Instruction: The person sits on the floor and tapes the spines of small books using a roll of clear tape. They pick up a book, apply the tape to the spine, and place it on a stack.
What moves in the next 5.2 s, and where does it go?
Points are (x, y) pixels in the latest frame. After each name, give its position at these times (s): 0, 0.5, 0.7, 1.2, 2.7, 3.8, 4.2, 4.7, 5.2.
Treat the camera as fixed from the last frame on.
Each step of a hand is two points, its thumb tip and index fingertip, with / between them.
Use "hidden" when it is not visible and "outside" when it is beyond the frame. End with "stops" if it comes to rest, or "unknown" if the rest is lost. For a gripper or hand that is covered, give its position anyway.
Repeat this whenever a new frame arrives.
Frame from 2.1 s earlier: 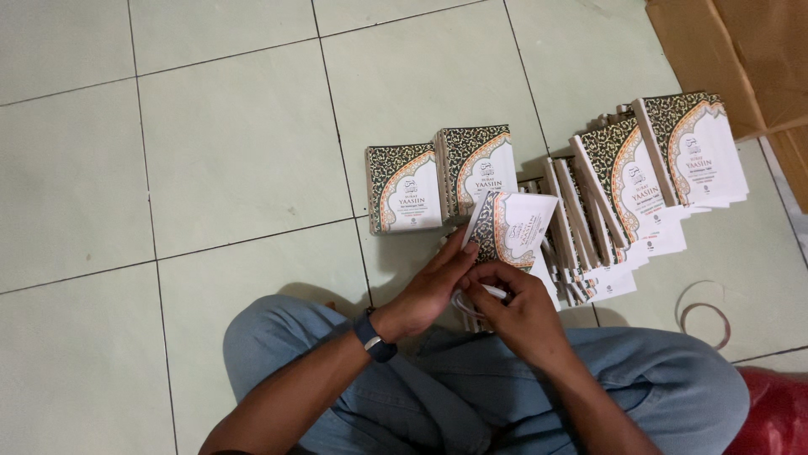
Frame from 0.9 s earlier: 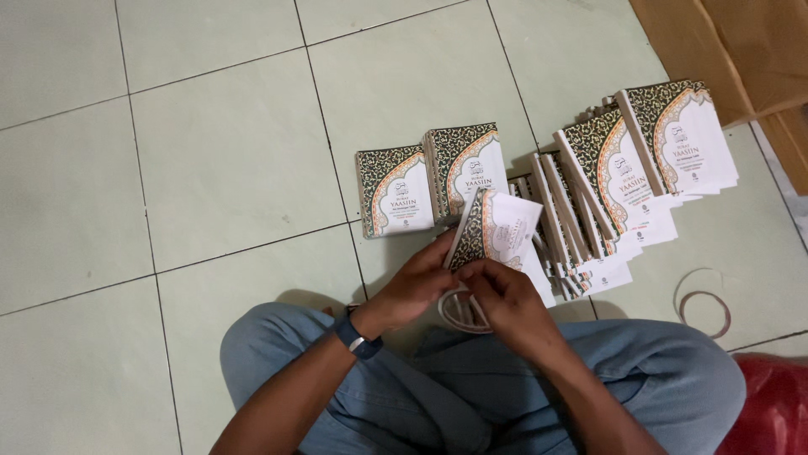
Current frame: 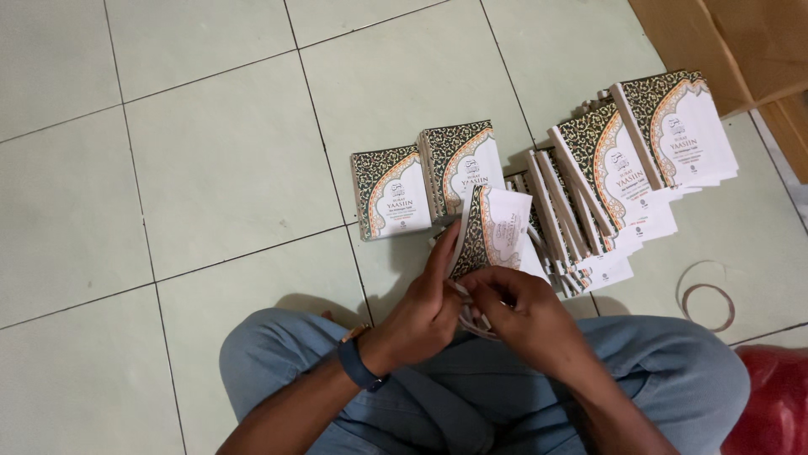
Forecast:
small Yaasiin book with ornate cover: (492, 233) (448, 198) (445, 197) (450, 215) (365, 358) (403, 353) (400, 323) (451, 303) (447, 307)
thin roll of tape: (480, 316) (496, 306) (490, 303) (483, 306) (513, 290) (530, 252) (449, 272) (473, 270) (466, 275)
short white strip of tape: hidden hidden hidden hidden (432, 264) (412, 238) (336, 216) (267, 216) (244, 313)
left hand: (453, 287)/(457, 222) (407, 256)/(388, 198) (399, 250)/(390, 192) (392, 219)/(419, 202) (457, 269)/(461, 276) (450, 252)/(452, 264) (367, 196)/(380, 201) (278, 220)/(284, 204) (266, 301)/(248, 323)
right hand: (475, 289)/(460, 290) (504, 265)/(494, 267) (496, 267)/(484, 251) (470, 290)/(463, 257) (483, 275)/(525, 206) (483, 255)/(490, 306) (412, 352)/(476, 245) (457, 303)/(522, 229) (454, 309)/(513, 231)

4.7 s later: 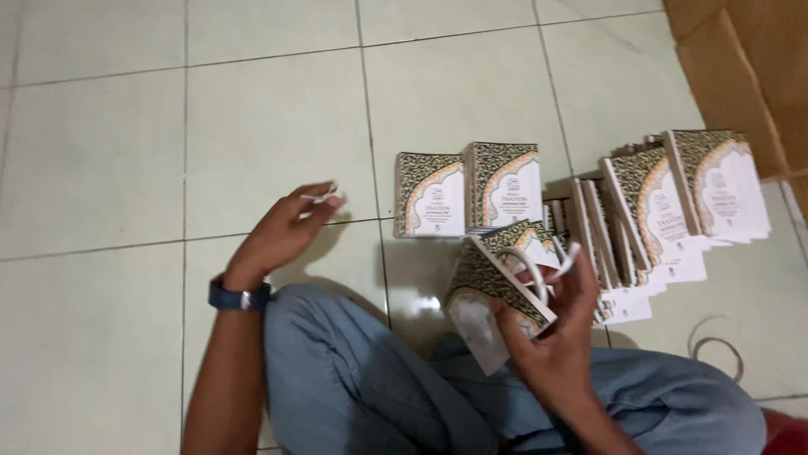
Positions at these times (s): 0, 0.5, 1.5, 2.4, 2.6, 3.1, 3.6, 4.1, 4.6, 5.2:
small Yaasiin book with ornate cover: (496, 306) (491, 309) (506, 308) (511, 312) (513, 312) (508, 315) (502, 364) (388, 370) (433, 366) (422, 361)
thin roll of tape: (523, 278) (516, 281) (528, 287) (532, 293) (532, 293) (526, 297) (537, 313) (528, 299) (537, 310) (516, 307)
short white strip of tape: (323, 196) (274, 287) hidden hidden hidden hidden hidden hidden hidden hidden
left hand: (336, 201)/(339, 188) (296, 279)/(276, 298) (271, 335)/(273, 335) (237, 350)/(241, 365) (251, 363)/(216, 318) (214, 310)/(221, 305) (483, 323)/(488, 312) (471, 294)/(493, 270) (515, 292)/(511, 290) (503, 292)/(503, 291)
right hand: (501, 306)/(578, 246) (498, 312)/(570, 247) (508, 314)/(578, 251) (510, 323)/(573, 255) (511, 322)/(570, 255) (504, 324)/(562, 255) (510, 348)/(541, 250) (528, 313)/(527, 262) (522, 313)/(509, 267) (489, 319)/(521, 281)

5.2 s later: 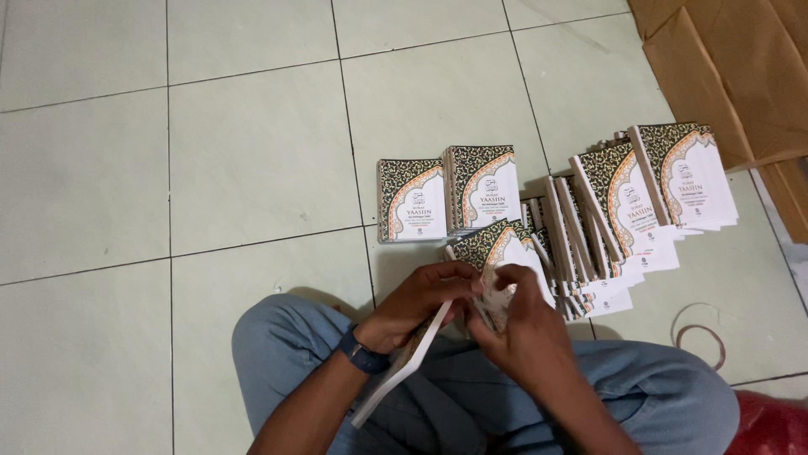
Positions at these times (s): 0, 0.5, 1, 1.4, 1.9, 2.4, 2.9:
small Yaasiin book with ornate cover: (404, 360) (419, 360) (426, 363) (427, 343) (416, 267) (481, 244) (489, 260)
thin roll of tape: (495, 303) (512, 290) (510, 287) (548, 272) (557, 266) (492, 313) (488, 321)
left hand: (480, 288)/(481, 287) (474, 280)/(476, 278) (470, 275)/(480, 275) (460, 276)/(453, 274) (371, 224)/(375, 217) (445, 266)/(444, 243) (457, 278)/(460, 261)
right hand: (470, 316)/(499, 277) (489, 283)/(488, 280) (486, 284)/(483, 276) (530, 260)/(532, 256) (544, 271)/(544, 267) (469, 316)/(472, 313) (456, 331)/(466, 332)

